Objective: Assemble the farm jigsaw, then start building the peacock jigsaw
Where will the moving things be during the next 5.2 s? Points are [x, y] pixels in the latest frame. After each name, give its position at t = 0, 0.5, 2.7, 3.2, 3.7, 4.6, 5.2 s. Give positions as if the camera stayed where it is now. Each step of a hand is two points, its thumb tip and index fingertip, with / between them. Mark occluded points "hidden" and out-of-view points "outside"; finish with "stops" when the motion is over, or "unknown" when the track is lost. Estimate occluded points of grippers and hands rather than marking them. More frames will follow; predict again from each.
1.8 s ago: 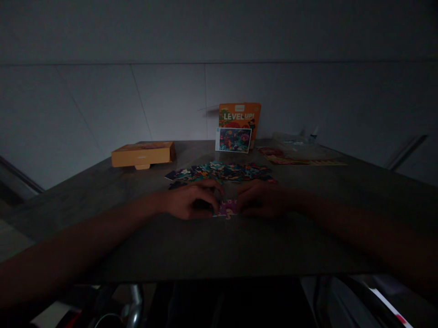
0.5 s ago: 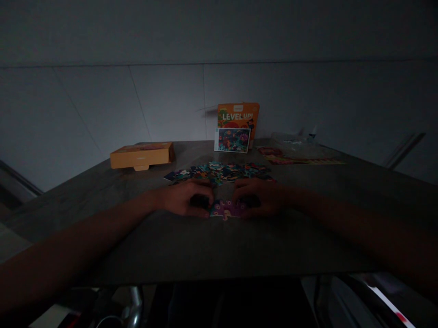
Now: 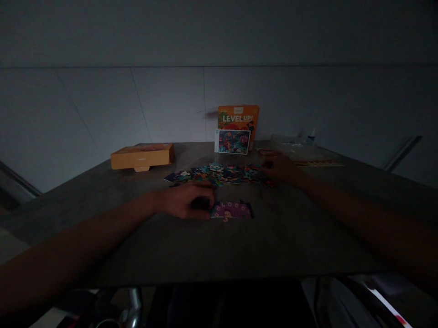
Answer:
teal and pink jigsaw piece: hidden hidden hidden [235, 168] [236, 159] [206, 169] [203, 167]
left hand: [209, 218]/[211, 210] [209, 217]/[212, 210] [202, 183]/[196, 175] [202, 183]/[195, 178] unknown
right hand: [259, 168]/[261, 170] [250, 179]/[253, 178] [232, 166]/[232, 162] [235, 169]/[233, 158] [240, 154]/[243, 159] [228, 165]/[233, 172] [219, 172]/[220, 176]

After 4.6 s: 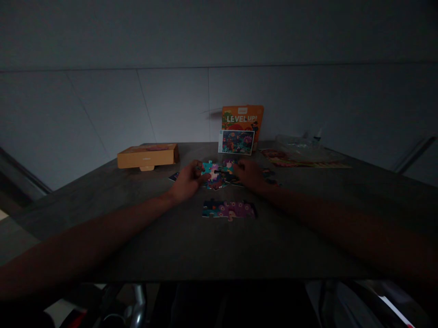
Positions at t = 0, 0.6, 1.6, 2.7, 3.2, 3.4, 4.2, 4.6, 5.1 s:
teal and pink jigsaw piece: [210, 169] [207, 167] [209, 166] [217, 180] [223, 190] [233, 213] [232, 218] [233, 220] [234, 226]
left hand: [214, 177]/[205, 172] [210, 172]/[203, 171] [210, 166]/[205, 179] [209, 182]/[209, 182] [213, 192]/[210, 195] [222, 219]/[219, 215] [221, 220]/[225, 213] [219, 218]/[227, 212] [217, 215]/[223, 207]
right hand: [232, 165]/[237, 173] [223, 173]/[224, 176] [222, 172]/[222, 172] [222, 179]/[225, 180] [227, 192]/[240, 196] [238, 215]/[247, 215] [238, 216]/[236, 210] [243, 220]/[241, 214] [244, 226]/[246, 218]

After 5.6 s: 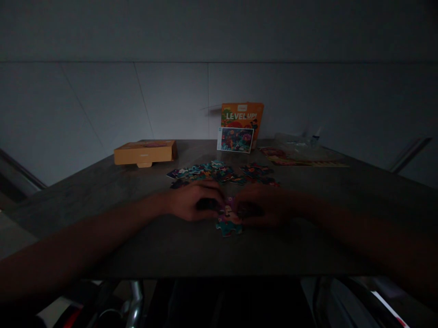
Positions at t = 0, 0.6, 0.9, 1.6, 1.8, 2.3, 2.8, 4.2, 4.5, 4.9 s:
left hand: [219, 217]/[225, 212] [218, 232]/[227, 214] [218, 231]/[228, 214] [219, 229]/[226, 213] [219, 228]/[225, 214] [219, 229]/[225, 215] [220, 223]/[226, 215] stops

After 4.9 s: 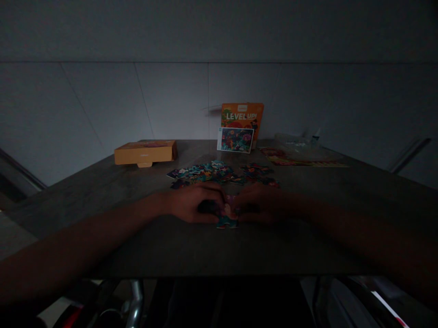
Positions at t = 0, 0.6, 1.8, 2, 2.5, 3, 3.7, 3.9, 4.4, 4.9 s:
dark teal jigsaw piece: hidden hidden hidden hidden hidden hidden hidden hidden [189, 171] [178, 169]
left hand: [219, 223]/[225, 215] [219, 223]/[225, 214] [219, 223]/[223, 216] [218, 222]/[223, 216] [219, 223]/[223, 217] [219, 219]/[223, 217] [198, 176]/[195, 170] [197, 176]/[196, 171] [195, 170]/[196, 167] [181, 169]/[180, 171]
right hand: [239, 222]/[236, 218] [239, 222]/[234, 218] [237, 219]/[236, 219] [238, 216]/[225, 195] [238, 217]/[238, 219] [237, 205]/[239, 210] [239, 206]/[234, 210] stops

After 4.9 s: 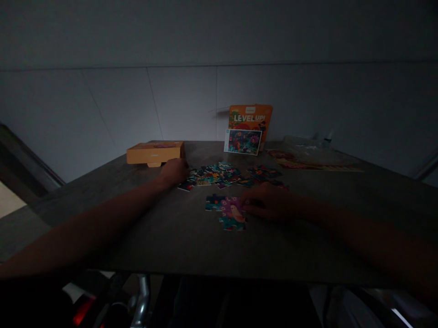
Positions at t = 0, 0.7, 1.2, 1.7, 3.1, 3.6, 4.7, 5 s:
left hand: [189, 170]/[187, 171] [181, 170]/[185, 167] [197, 177]/[191, 177] [191, 166]/[183, 160] [220, 198]/[229, 185] [219, 199]/[228, 189] [219, 191]/[226, 184] [219, 194]/[226, 185]
right hand: [245, 209]/[240, 210] [245, 209]/[240, 210] [245, 209]/[240, 210] [245, 209]/[239, 210] [243, 191]/[237, 186] [239, 198]/[231, 188] stops

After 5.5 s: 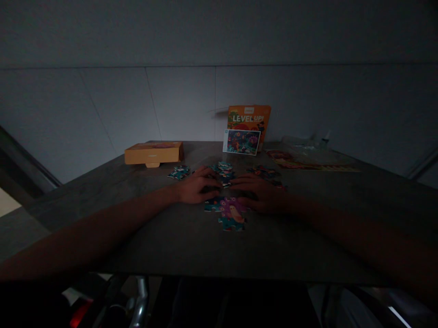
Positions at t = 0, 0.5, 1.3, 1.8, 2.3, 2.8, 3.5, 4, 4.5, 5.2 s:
orange and dark blue jigsaw piece: hidden hidden hidden hidden hidden [249, 173] [235, 168] [227, 165] [212, 183] [214, 188]
left hand: [218, 194]/[223, 190] [217, 188]/[217, 180] [216, 193]/[222, 179] [205, 174]/[202, 167] [222, 174]/[225, 169] [223, 179]/[231, 170] [224, 184]/[239, 170] [222, 181]/[235, 170] [212, 166]/[210, 172] [211, 171]/[211, 169]
right hand: [238, 201]/[229, 192] [238, 202]/[229, 197] [239, 207]/[229, 200] [238, 206]/[230, 201] [256, 176]/[258, 172] [249, 182]/[248, 172] [243, 181]/[240, 167] [250, 170]/[246, 161] [252, 180]/[258, 178] [255, 179]/[248, 169]

